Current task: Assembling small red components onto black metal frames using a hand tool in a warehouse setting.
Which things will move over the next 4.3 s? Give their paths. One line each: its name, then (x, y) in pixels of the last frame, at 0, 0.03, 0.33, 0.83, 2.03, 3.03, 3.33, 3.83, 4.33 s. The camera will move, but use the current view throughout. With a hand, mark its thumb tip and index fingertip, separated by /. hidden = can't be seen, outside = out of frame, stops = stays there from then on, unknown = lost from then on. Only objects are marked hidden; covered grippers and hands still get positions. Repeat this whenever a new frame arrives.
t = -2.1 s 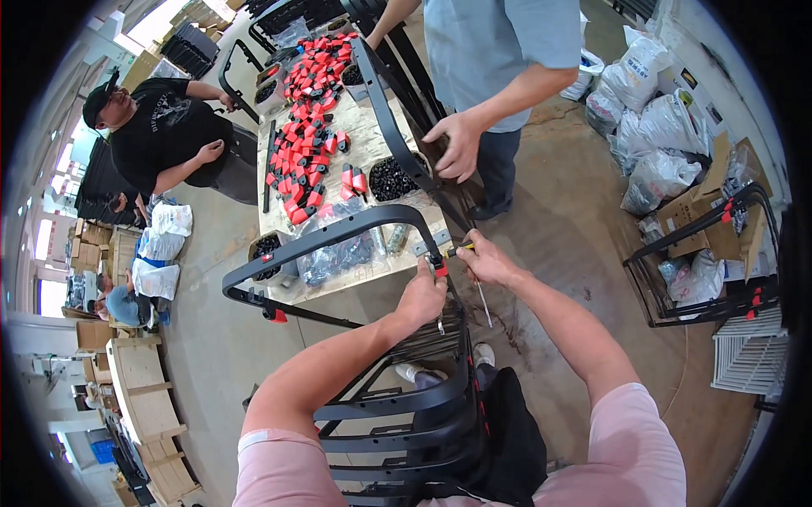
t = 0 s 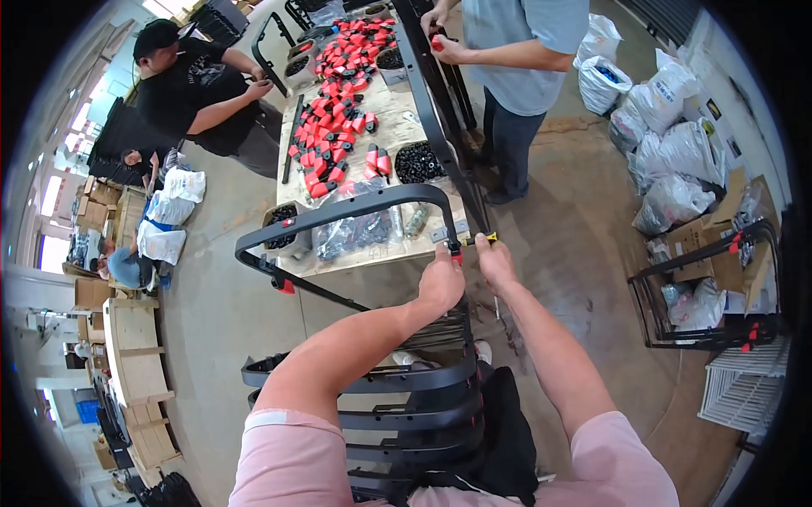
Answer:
black metal frame with red clips: (343, 209) (343, 210) (347, 210) (345, 209) (349, 207) (334, 218) (324, 218) (320, 220) (340, 205)
yellow and black T-handle tool: (481, 241) (481, 241) (483, 243) (482, 243) (423, 180) (368, 187) (374, 182) (430, 210) (347, 102)
silver wrench: hidden hidden hidden hidden (447, 296) (453, 297) (426, 271) (429, 251) (352, 160)
left hand: (455, 262)/(442, 253) (455, 263)/(441, 253) (455, 268)/(437, 248) (456, 269)/(437, 246) (474, 254)/(458, 261) (476, 254)/(466, 272) (459, 267)/(449, 281) (442, 254)/(443, 247) (368, 155)/(368, 171)
right hand: (480, 236)/(483, 252) (480, 237)/(483, 253) (480, 237)/(483, 255) (481, 237)/(483, 256) (423, 180)/(421, 174) (383, 195)/(393, 193) (391, 181)/(391, 176) (418, 226)/(403, 209) (464, 255)/(482, 236)

